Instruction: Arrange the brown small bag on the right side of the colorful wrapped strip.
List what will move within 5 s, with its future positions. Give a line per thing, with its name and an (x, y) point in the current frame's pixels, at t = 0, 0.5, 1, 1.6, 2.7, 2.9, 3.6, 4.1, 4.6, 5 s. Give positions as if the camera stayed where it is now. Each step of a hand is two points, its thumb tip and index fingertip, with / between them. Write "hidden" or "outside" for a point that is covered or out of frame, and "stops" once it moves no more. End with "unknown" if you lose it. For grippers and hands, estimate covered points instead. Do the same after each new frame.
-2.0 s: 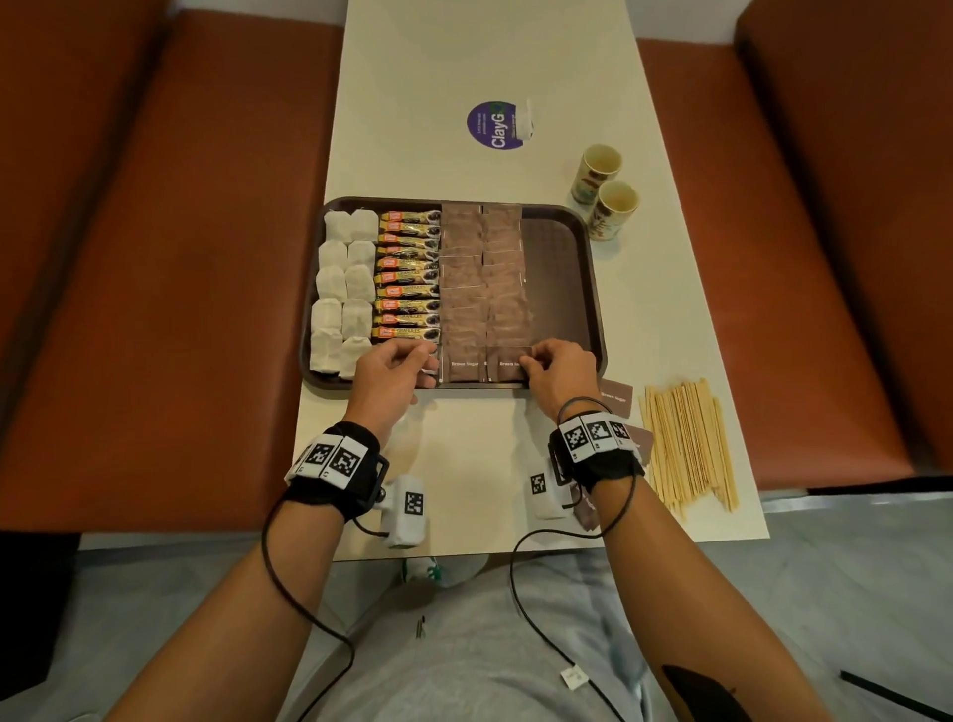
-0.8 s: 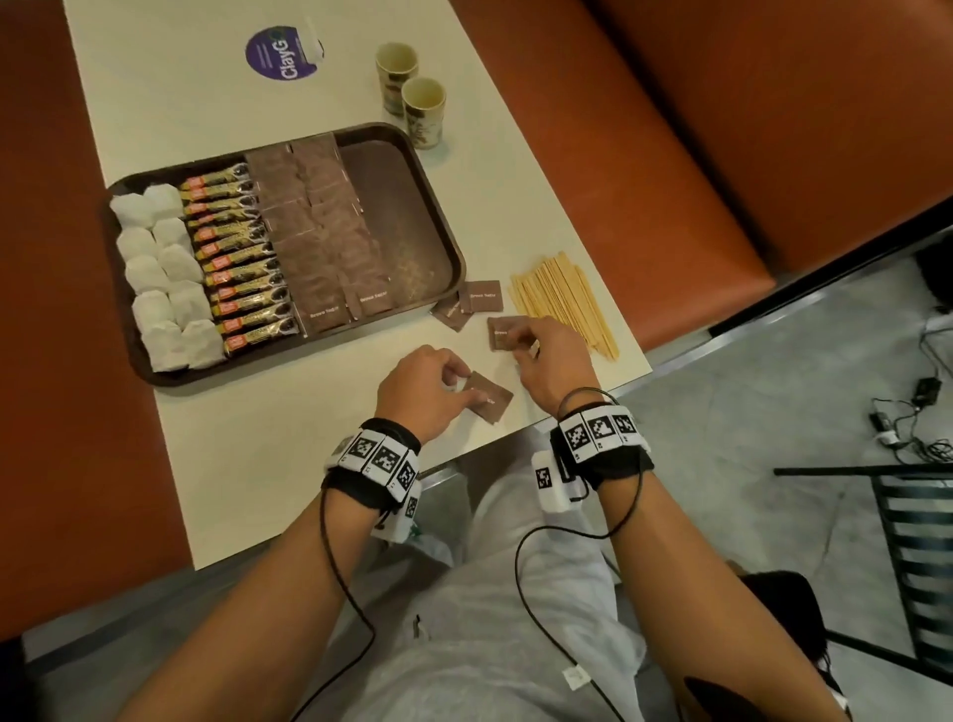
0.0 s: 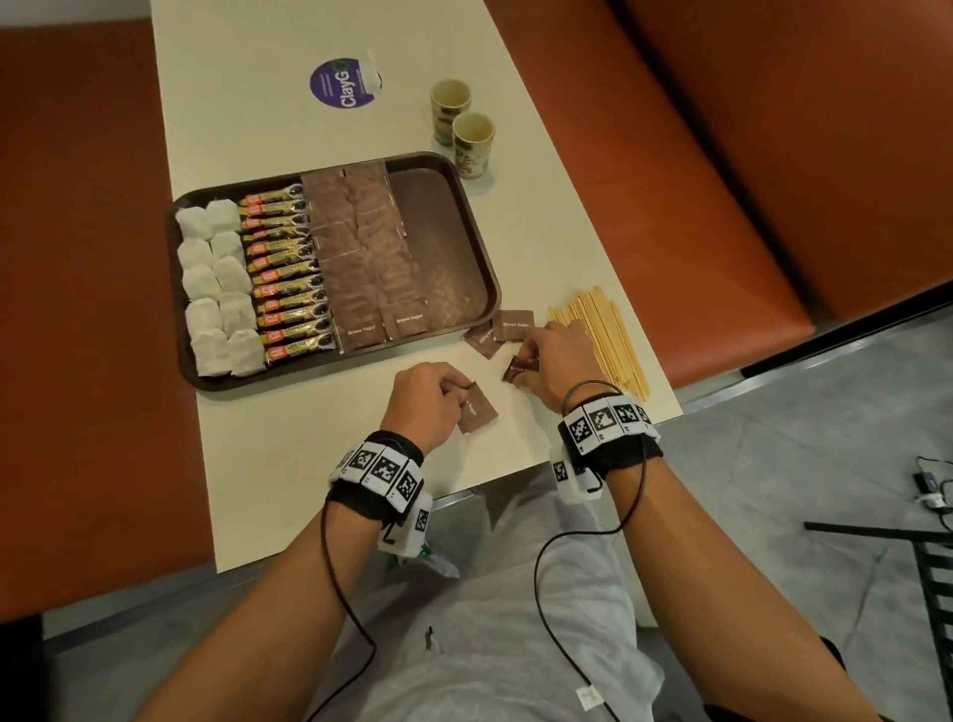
brown sugar packet: (475, 408) (437, 366) (434, 362) (442, 363) (403, 388) (397, 392) (311, 334) (318, 327) (325, 330) (325, 340)
brown sugar packet: (518, 369) (465, 351) (437, 356) (443, 359) (404, 385) (397, 389) (312, 329) (319, 320) (332, 314) (327, 336)
brown sugar packet: (514, 325) (514, 325) (513, 325) (499, 337) (485, 363) (469, 368) (405, 303) (407, 301) (396, 298) (370, 298)
left hand: (458, 393)/(467, 387) (433, 344)/(434, 342) (424, 354)/(430, 338) (445, 345)/(444, 339) (392, 393)/(404, 378) (386, 392)/(402, 381) (300, 332)/(303, 327) (306, 320)/(308, 317) (316, 327)/(319, 318) (318, 337)/(326, 322)
right hand: (518, 375)/(524, 359) (463, 354)/(473, 334) (530, 328)/(520, 299) (492, 333)/(494, 320) (480, 373)/(505, 339) (471, 372)/(478, 362) (399, 334)/(404, 299) (401, 314)/(408, 286) (391, 281)/(395, 263) (386, 288)/(387, 286)

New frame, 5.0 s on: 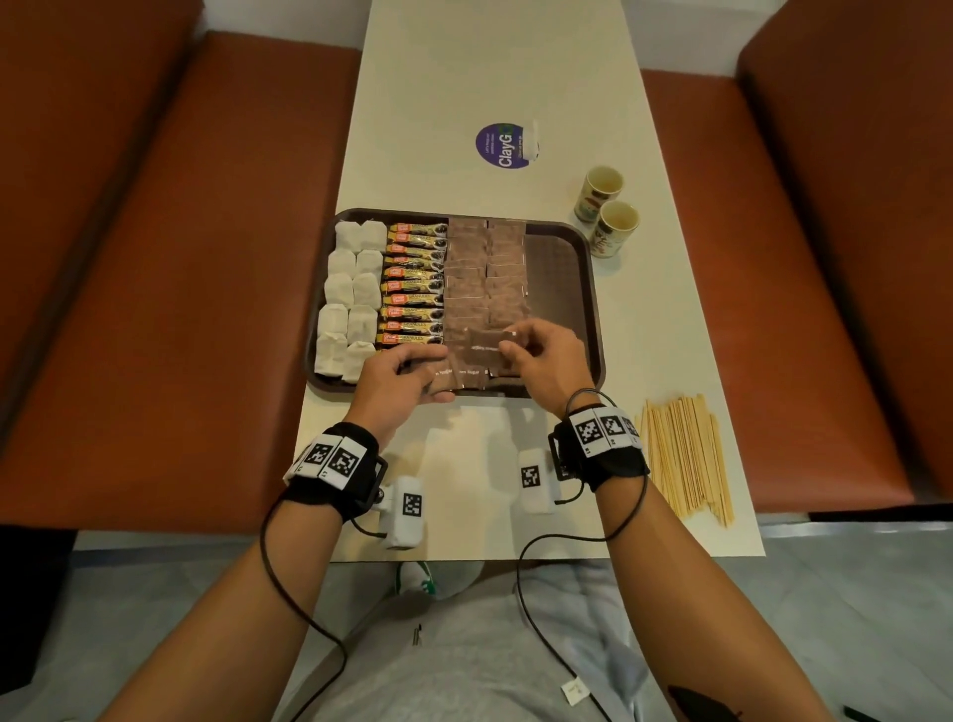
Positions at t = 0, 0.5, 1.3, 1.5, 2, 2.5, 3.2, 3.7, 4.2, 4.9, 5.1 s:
brown sugar packet: (435, 374) (429, 369) (430, 359) (421, 362) (418, 362) (399, 359) (409, 353) (401, 355) (408, 358) (450, 357) (466, 358)
brown sugar packet: (438, 371) (434, 367) (433, 355) (424, 360) (421, 360) (402, 357) (423, 351) (464, 348) (461, 367) (459, 374) hidden
brown sugar packet: (488, 348) (506, 370) (507, 375) hidden hidden hidden hidden hidden hidden hidden hidden
brown sugar packet: hidden hidden (478, 354) (502, 368) (510, 372) hidden hidden hidden hidden hidden hidden
left hand: (432, 371)/(443, 358) (431, 367)/(432, 337) (441, 353)/(445, 331) (419, 361)/(426, 337) (419, 361)/(425, 337) (401, 359)/(408, 335) (417, 354)/(408, 331) (401, 346)/(404, 328) (405, 353)/(412, 335) (434, 339)/(436, 335) (416, 334)/(420, 335)
right hand: (506, 343)/(507, 342) (524, 364)/(529, 366) (502, 341)/(500, 339) (525, 355)/(522, 356) (531, 360)/(531, 350) (459, 383)/(468, 361) (463, 350)/(470, 342) (476, 339)/(477, 334) (473, 360)/(478, 353) (466, 337)/(464, 333) (482, 339)/(480, 337)

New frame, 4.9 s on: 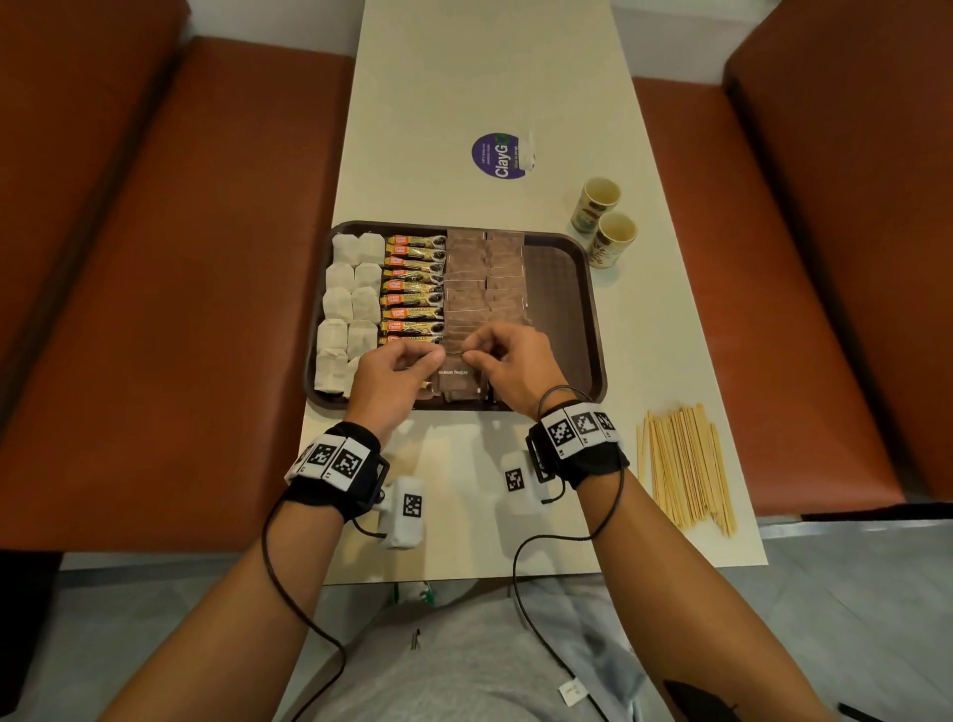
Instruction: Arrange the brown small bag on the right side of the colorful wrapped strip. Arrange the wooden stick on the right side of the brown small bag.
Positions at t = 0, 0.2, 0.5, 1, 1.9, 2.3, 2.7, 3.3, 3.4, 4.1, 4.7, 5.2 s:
bundle of wooden sticks: (686, 467) (686, 467) (686, 467) (686, 467) (683, 470) (676, 463) (666, 444) (655, 434) (652, 434) (642, 418) (710, 412) (773, 326)
brown sugar packet: (453, 372) (468, 373) (465, 387) stops
left hand: (437, 355)/(439, 351) (419, 350)/(423, 351) (410, 355)/(414, 354) (415, 356)/(418, 356) (585, 450)/(591, 443) (654, 442)/(653, 434) (661, 444)/(652, 430) (646, 442)/(659, 445) (645, 441)/(655, 443) (654, 413)/(650, 423) (666, 405)/(669, 423) (703, 377)/(738, 373)
right hand: (469, 353)/(468, 349) (485, 354)/(482, 352) (479, 373)/(475, 368) (481, 378)/(479, 367) (693, 458)/(721, 445) (649, 466)/(712, 442) (667, 451)/(683, 434) (672, 437)/(672, 431) (670, 438)/(670, 432) (662, 431)/(660, 423) (693, 408)/(687, 404) (755, 320)/(764, 316)

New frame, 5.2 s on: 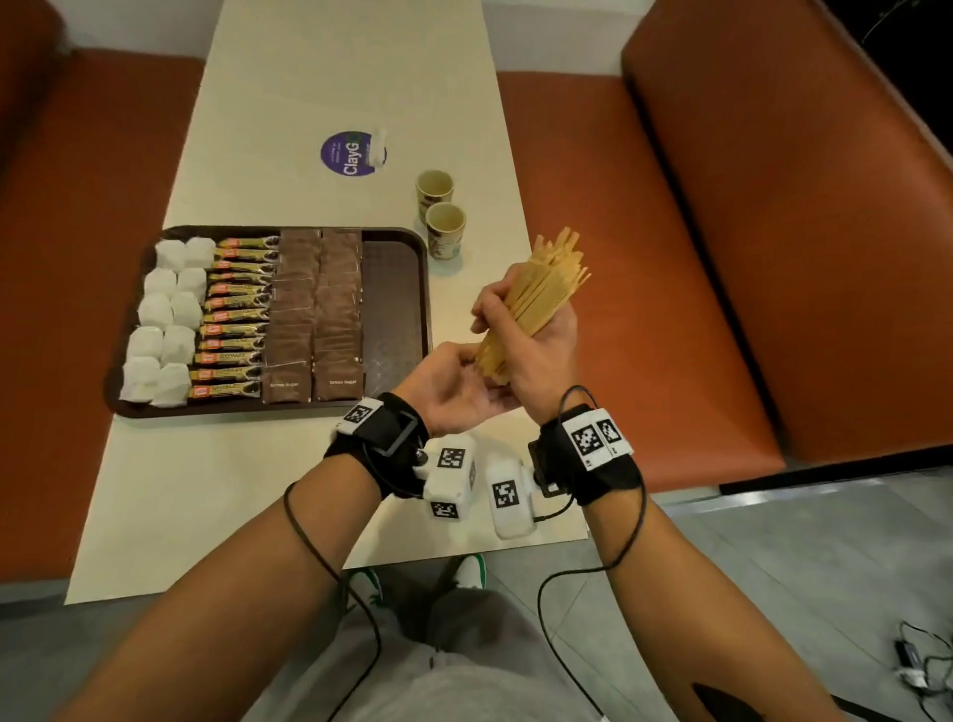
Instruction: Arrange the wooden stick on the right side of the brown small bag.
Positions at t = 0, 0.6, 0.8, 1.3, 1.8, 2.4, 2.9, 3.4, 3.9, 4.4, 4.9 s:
bundle of wooden sticks: (529, 304) (488, 327) (482, 330) (454, 334) (452, 326) (435, 346) (413, 326) (354, 339) (372, 316) (391, 295) (394, 310)
left hand: (490, 359)/(523, 353) (470, 319)/(503, 328) (471, 321)/(501, 331) (440, 313)/(481, 341) (432, 322)/(451, 316) (421, 342)/(431, 362) (403, 349)/(404, 360) (348, 334)/(376, 357) (359, 334)/(352, 298) (366, 320)/(380, 324) (377, 318)/(386, 324)
right hand: (490, 298)/(498, 294) (440, 315)/(460, 308) (432, 312)/(449, 316) (403, 309)/(413, 314) (397, 312)/(411, 316) (440, 263)/(422, 298) (375, 272)/(435, 248) (320, 311)/(324, 329) (350, 278)/(351, 295) (375, 280)/(395, 296) (386, 297)/(405, 306)

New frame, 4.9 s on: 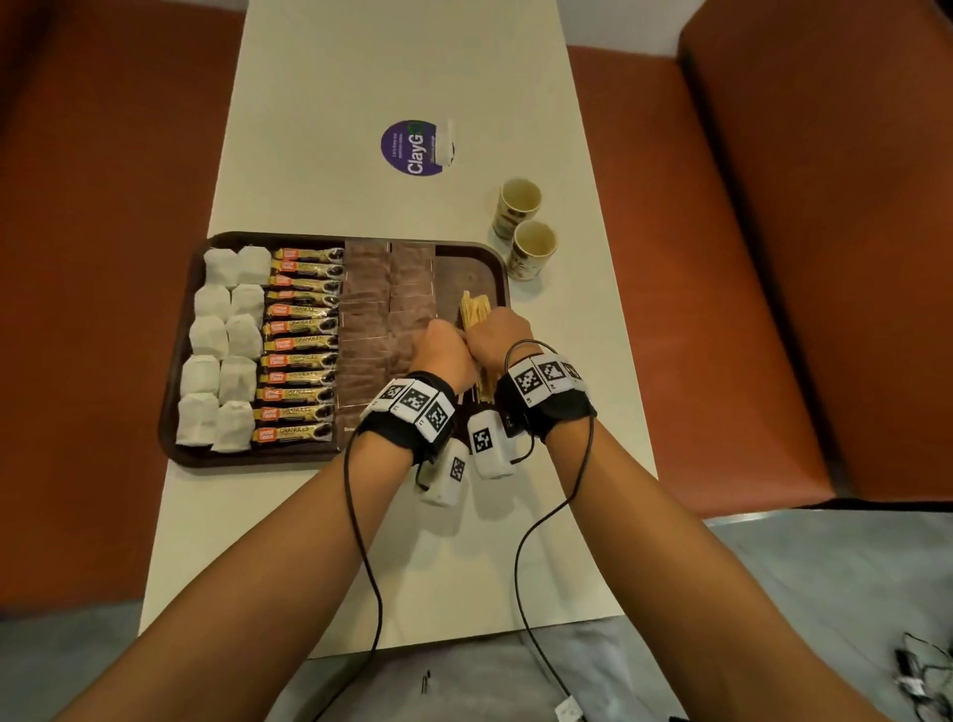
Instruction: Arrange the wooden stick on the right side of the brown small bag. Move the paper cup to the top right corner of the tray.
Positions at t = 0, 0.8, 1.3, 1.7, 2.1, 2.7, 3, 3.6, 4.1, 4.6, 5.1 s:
brown plastic tray: (344, 348) (344, 348) (344, 348) (344, 348) (344, 348) (344, 348) (356, 346) (350, 331) (353, 264) (354, 245) (351, 246)
bundle of wooden sticks: (478, 344) (470, 350) (472, 349) (473, 349) (473, 348) (473, 345) (452, 249) stops
left hand: (462, 354)/(471, 361) (459, 351)/(459, 324) (472, 367)/(477, 342) (478, 420)/(470, 349) (474, 404)/(470, 350) (411, 379)/(411, 366) (337, 436)/(330, 428) (278, 445)/(283, 436) (280, 360)/(288, 352) (287, 334)/(294, 328) (299, 328)/(304, 320)
right hand: (470, 328)/(486, 336) (505, 357)/(498, 335) (489, 371)/(486, 357) (489, 411)/(489, 354) (491, 403)/(490, 357) (470, 390)/(463, 381) (414, 445)/(414, 438) (425, 444)/(425, 434) (427, 363)/(422, 358) (425, 338)/(424, 331) (446, 326)/(438, 323)

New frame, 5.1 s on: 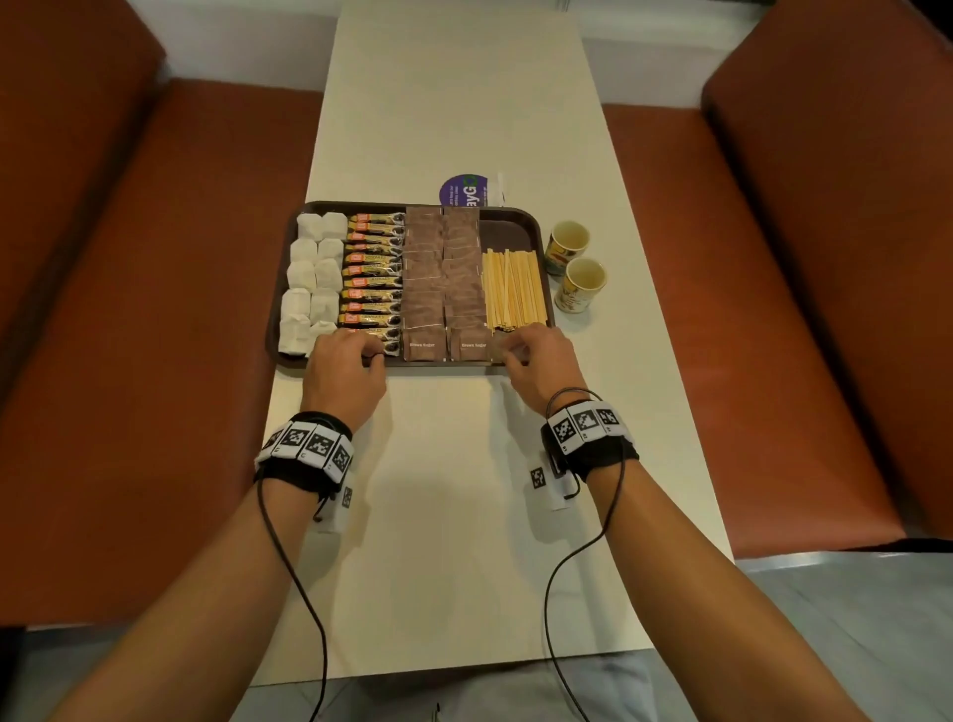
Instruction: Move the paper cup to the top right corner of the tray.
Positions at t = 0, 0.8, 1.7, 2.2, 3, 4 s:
patterned paper cup: (566, 246) (566, 246) (574, 218) (583, 221) (579, 217) (573, 217)
patterned paper cup: (579, 284) (579, 284) (572, 260) stops
left hand: (375, 357)/(379, 350) (597, 306)/(559, 270) (586, 272)/(560, 251) (583, 274)/(562, 250) (590, 275)/(562, 250) (579, 232)/(581, 185)
right hand: (507, 354)/(499, 351) (579, 251)/(596, 215) (564, 225)/(581, 193) (571, 228)/(589, 199) (569, 227)/(584, 196) (562, 257)/(580, 244)

